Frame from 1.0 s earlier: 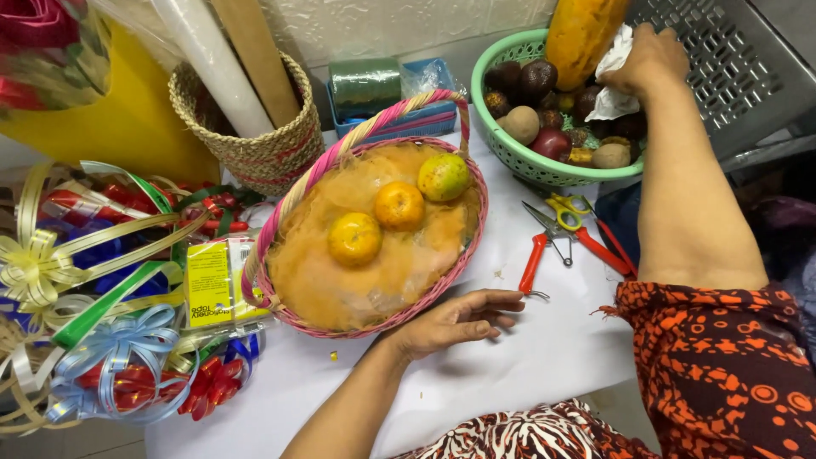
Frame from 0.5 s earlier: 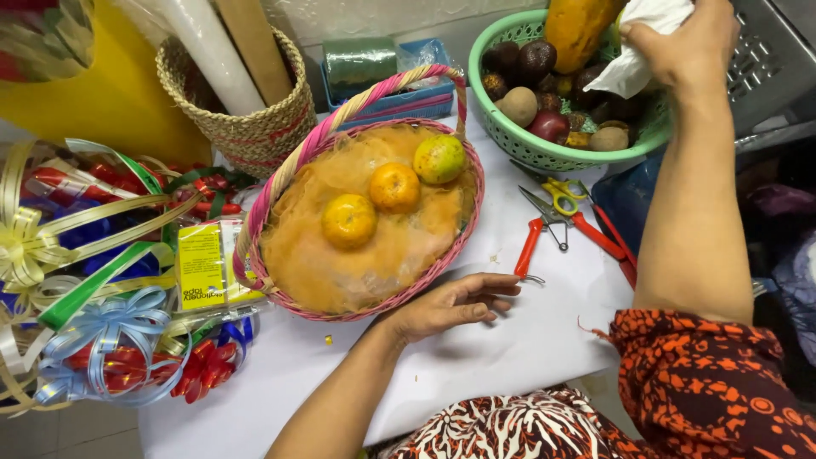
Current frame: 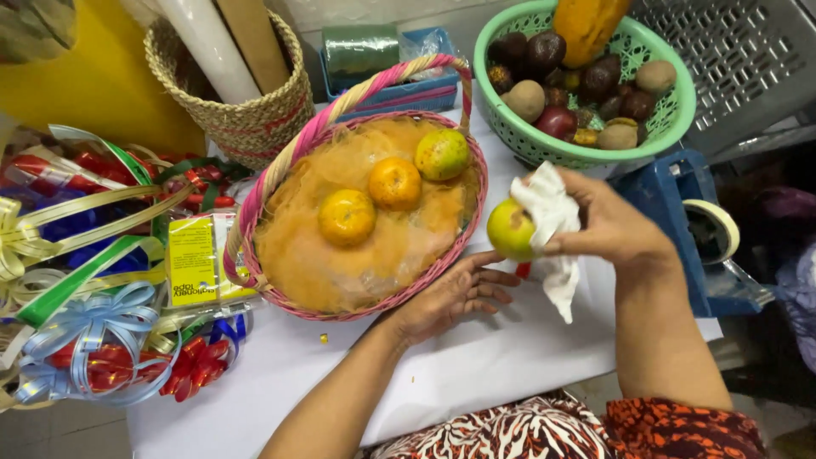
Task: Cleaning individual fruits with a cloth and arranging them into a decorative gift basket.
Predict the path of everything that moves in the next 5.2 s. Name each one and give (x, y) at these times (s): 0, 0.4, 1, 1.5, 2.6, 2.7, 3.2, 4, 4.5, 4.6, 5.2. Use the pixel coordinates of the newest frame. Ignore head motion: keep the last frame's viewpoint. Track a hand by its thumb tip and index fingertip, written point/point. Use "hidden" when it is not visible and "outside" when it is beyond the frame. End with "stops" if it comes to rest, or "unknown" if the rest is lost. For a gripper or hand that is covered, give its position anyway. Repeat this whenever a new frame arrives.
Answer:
white cleaning cloth: (551, 227) (515, 245) (498, 263) (489, 268) (506, 253) (505, 253) (501, 277) (491, 300) (510, 255) (529, 232) (537, 226)
yellow-green orange: (511, 229) (485, 261) (484, 274) (476, 282) (491, 298) (490, 298) (500, 314) (495, 304) (492, 298) (493, 294) (490, 287)
left hand: (467, 273)/(505, 255) (464, 266)/(500, 260) (476, 268)/(498, 259) (468, 284)/(488, 263) (478, 297)/(489, 240) (476, 294)/(491, 241) (496, 329)/(510, 277) (479, 300)/(495, 267) (480, 322)/(497, 274) (480, 320)/(499, 261) (475, 316)/(499, 254)
right hand: (540, 261)/(522, 196) (502, 247)/(482, 226) (483, 271)/(461, 245) (475, 279)/(459, 257) (485, 270)/(451, 263) (483, 270)/(451, 263) (488, 285)/(470, 291) (486, 307)/(464, 268) (501, 265)/(462, 258) (526, 236)/(488, 225) (515, 257)/(501, 233)

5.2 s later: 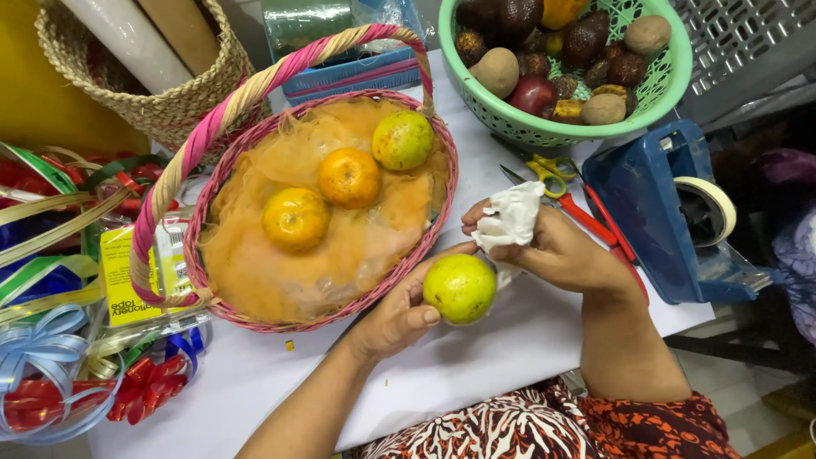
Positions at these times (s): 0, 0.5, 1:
white cleaning cloth: (510, 218) (512, 224) (503, 236)
yellow-green orange: (459, 288) (462, 294) (467, 304)
right hand: (486, 253)/(471, 227) (501, 242)/(487, 210) (506, 246)/(478, 224)

